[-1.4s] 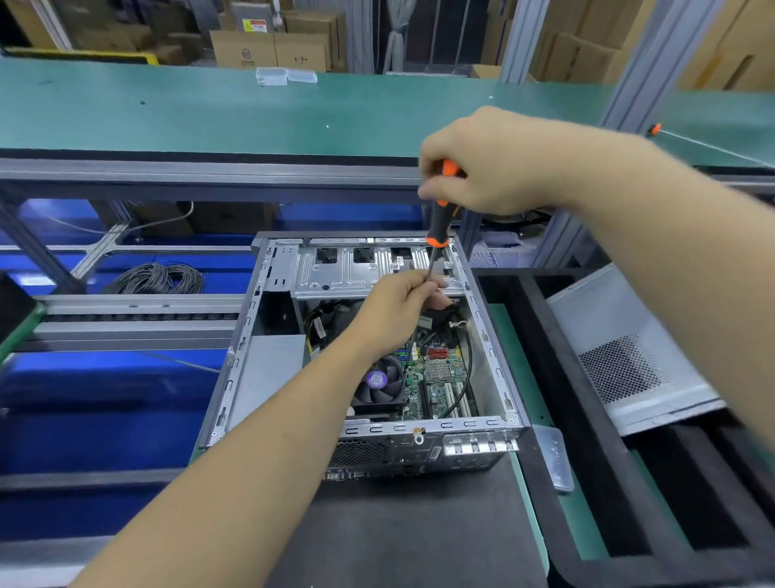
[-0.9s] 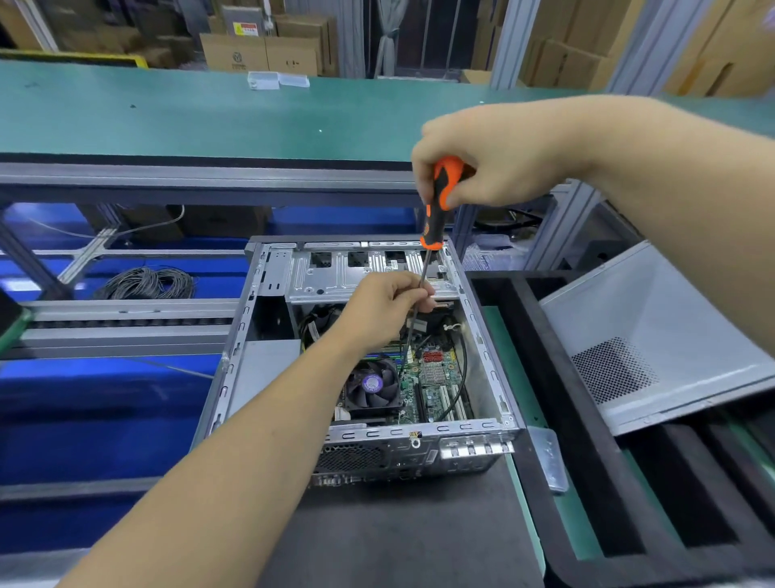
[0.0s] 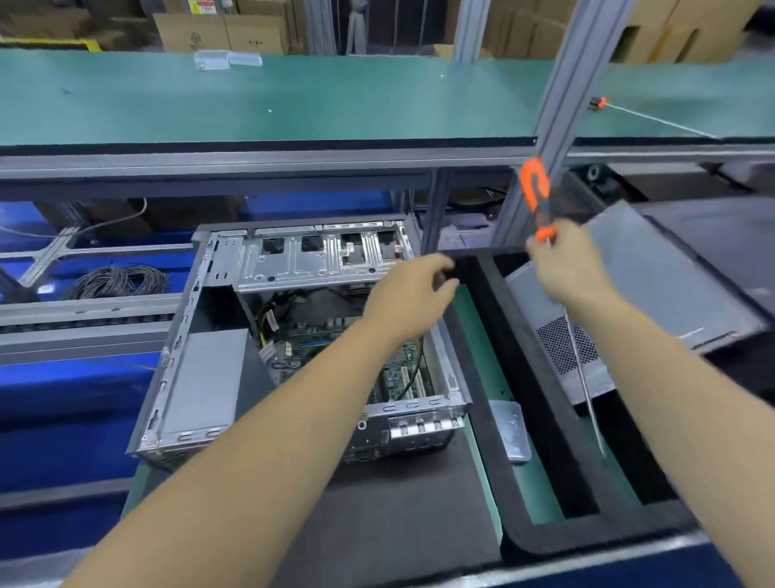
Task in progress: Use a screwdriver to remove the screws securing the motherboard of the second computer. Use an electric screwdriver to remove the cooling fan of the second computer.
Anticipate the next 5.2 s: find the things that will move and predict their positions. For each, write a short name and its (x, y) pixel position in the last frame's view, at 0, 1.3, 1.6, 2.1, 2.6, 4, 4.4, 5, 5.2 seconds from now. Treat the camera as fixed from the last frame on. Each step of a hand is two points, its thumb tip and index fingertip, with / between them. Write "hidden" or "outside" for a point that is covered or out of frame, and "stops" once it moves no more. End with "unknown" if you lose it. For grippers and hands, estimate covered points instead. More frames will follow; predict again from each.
left hand: (456, 281)/(453, 265) outside outside unknown
right hand: (535, 238)/(534, 250) (17, 445)/outside outside outside outside outside outside outside outside

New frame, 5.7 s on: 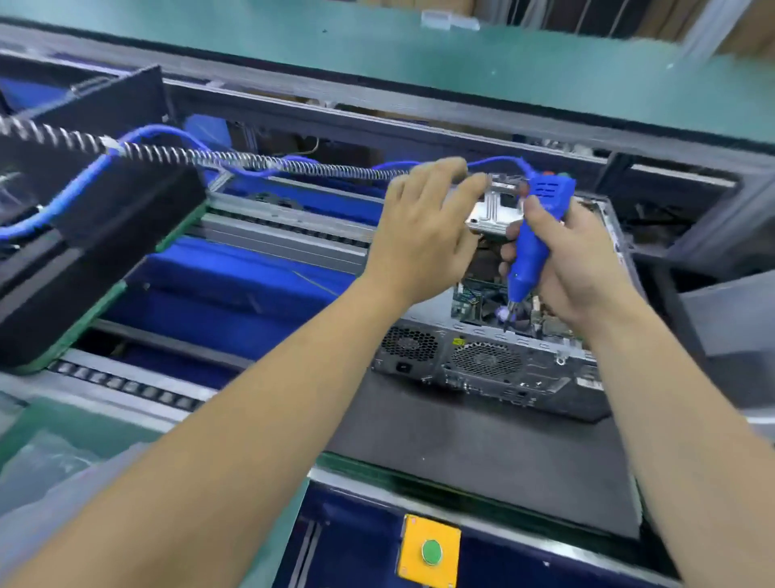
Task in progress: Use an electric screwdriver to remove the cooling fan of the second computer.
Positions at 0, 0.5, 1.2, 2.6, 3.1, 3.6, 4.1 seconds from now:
blue electric screwdriver: (534, 242) (541, 239) (502, 248) (495, 250) (496, 251) (573, 268) (567, 268)
left hand: (448, 228)/(466, 195) (460, 257)/(454, 252) (454, 255)/(453, 265) (453, 255)/(454, 265) (455, 256)/(455, 265) (453, 256)/(455, 269) (525, 295)/(508, 272)
right hand: (517, 206)/(516, 204) (521, 227)/(529, 218) (516, 200)/(494, 236) (507, 207)/(481, 246) (508, 204)/(480, 244) (591, 220)/(564, 256) (585, 223)/(558, 256)

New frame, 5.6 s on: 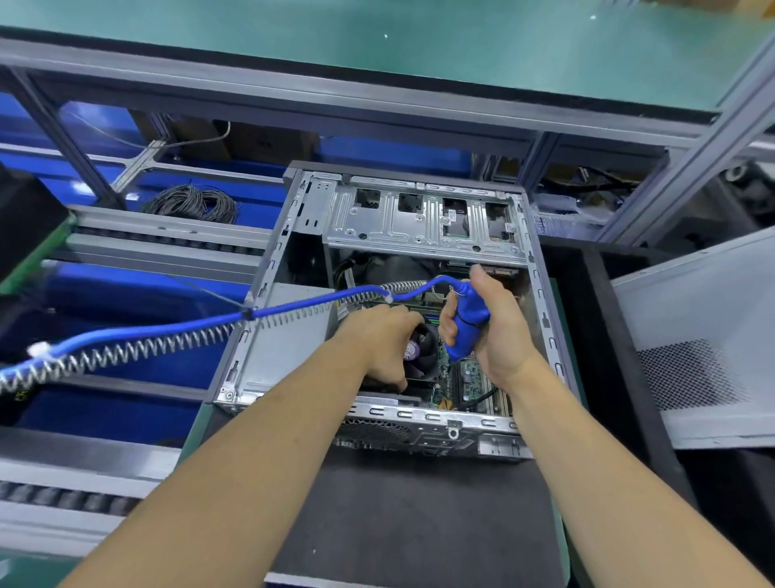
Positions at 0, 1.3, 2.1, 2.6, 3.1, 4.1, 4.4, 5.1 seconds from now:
blue electric screwdriver: (467, 323) (462, 310) (384, 318) (374, 333) (429, 302) (510, 249) (508, 270) (412, 399)
black cooling fan with heatsink: (409, 355) (409, 355) (409, 355) (409, 355) (409, 355) (414, 255) (398, 352) (358, 268)
left hand: (405, 391)/(414, 331) (401, 390)/(416, 333) (351, 323)/(356, 321) unknown
right hand: (468, 272)/(450, 321) (484, 254)/(449, 301) (388, 265)/(373, 314) (367, 299)/(363, 333) (448, 242)/(416, 292) (518, 151)/(507, 198) (467, 135)/(475, 208) (396, 412)/(397, 381)

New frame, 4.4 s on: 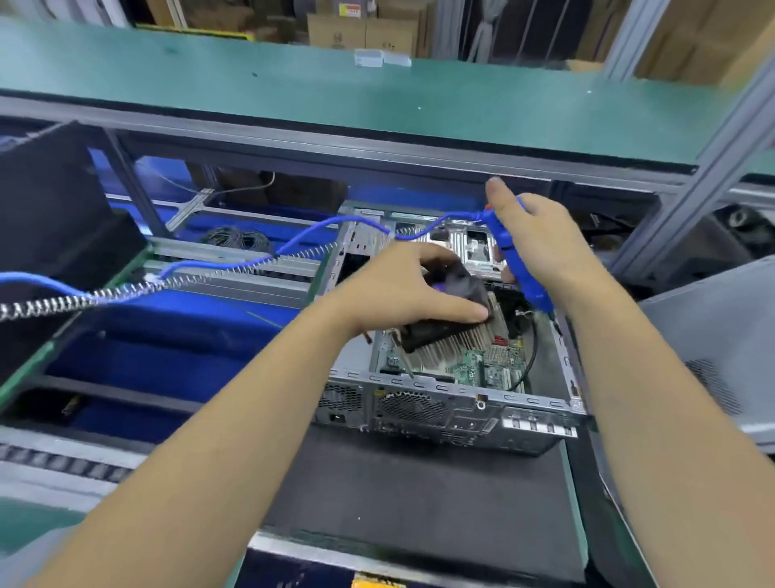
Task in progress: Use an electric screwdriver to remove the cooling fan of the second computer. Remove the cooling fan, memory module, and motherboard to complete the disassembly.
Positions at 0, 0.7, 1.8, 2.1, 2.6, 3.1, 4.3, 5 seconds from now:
blue electric screwdriver: (521, 264) (450, 366) (382, 459) stops
black cooling fan with heatsink: (446, 318) (429, 248) (509, 251) (695, 297) (756, 474) (736, 519) (724, 502) (724, 502)
left hand: (485, 317)/(464, 280) (392, 205)/(450, 224) (468, 221)/(498, 244) (640, 255)/(677, 277) (692, 366)/(684, 346) (656, 378)/(656, 354) (425, 303)/(424, 298) (441, 374)/(435, 362)
right hand: (491, 178)/(496, 228) (436, 384)/(436, 361) (580, 340)/(562, 333) (746, 282)/(653, 299) (740, 472)/(754, 445) (723, 531)/(751, 513) (487, 329)/(479, 331) (448, 384)/(454, 378)

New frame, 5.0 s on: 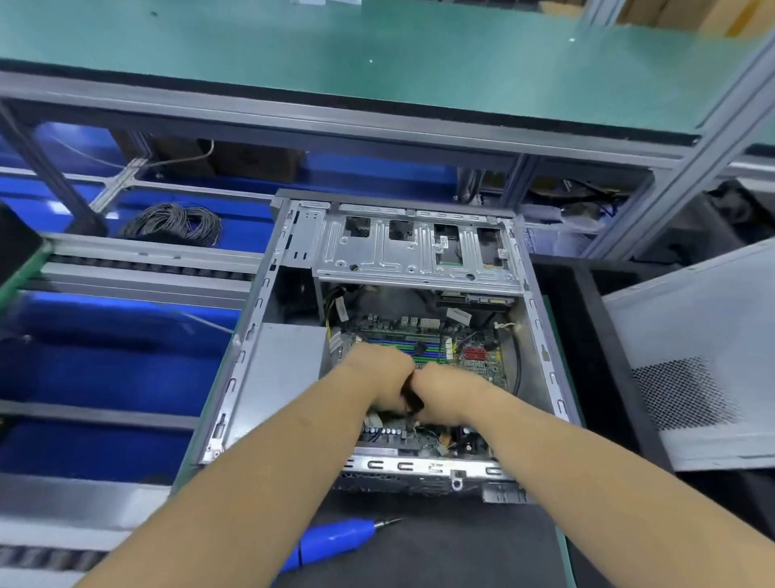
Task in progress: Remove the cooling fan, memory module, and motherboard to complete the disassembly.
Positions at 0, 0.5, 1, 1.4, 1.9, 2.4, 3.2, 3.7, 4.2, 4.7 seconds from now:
square CPU chip: hidden hidden (404, 396) (403, 396) (463, 307) (592, 315) (542, 368) hidden hidden hidden
left hand: (408, 405)/(401, 388) (402, 426)/(412, 376) (400, 414)/(395, 382) (394, 413)/(395, 382) (463, 327)/(463, 313) (584, 325)/(578, 302) (394, 323)/(398, 321) (366, 356)/(370, 346) (372, 369)/(366, 356) (355, 333)/(352, 331)
right hand: (417, 413)/(424, 406) (417, 403)/(419, 406) (420, 363)/(417, 366) (422, 371)/(416, 368) (495, 262)/(442, 302) (565, 340)/(575, 330) (546, 347)/(542, 328) (460, 350)/(457, 355) (454, 337)/(451, 347) (455, 345)/(450, 350)

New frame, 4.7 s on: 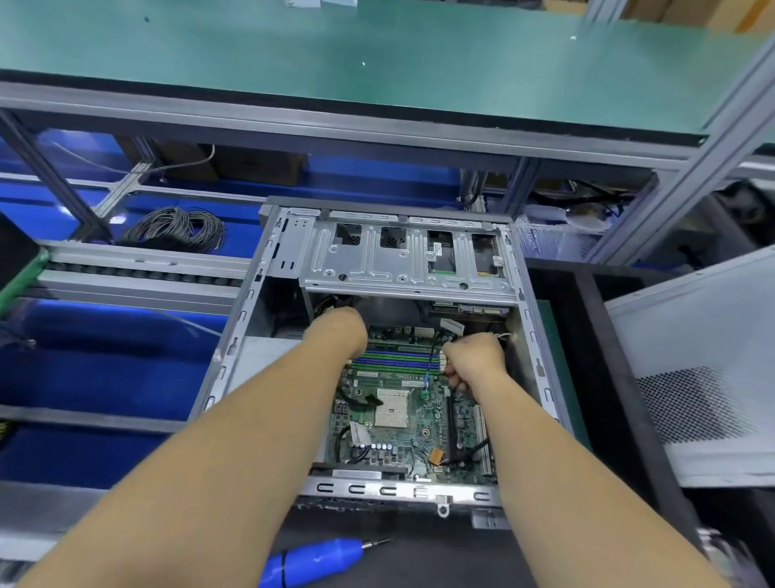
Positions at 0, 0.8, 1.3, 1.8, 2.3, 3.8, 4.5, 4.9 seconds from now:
green memory module: (397, 366) (397, 366) (397, 366) (397, 366) (397, 366) (605, 315) (552, 394) (558, 377)
left hand: (346, 342)/(345, 340) (344, 339)/(338, 360) (345, 336)/(338, 358) (342, 334)/(340, 341) (358, 336)/(364, 334) (602, 261)/(576, 238) (424, 318)/(432, 321) (415, 335)/(422, 338)
right hand: (451, 354)/(445, 359) (452, 351)/(449, 356) (453, 356)/(450, 358) (453, 357)/(449, 358) (452, 353)/(436, 343) (599, 322)/(588, 321) (563, 388)/(560, 390) (571, 373)/(567, 373)

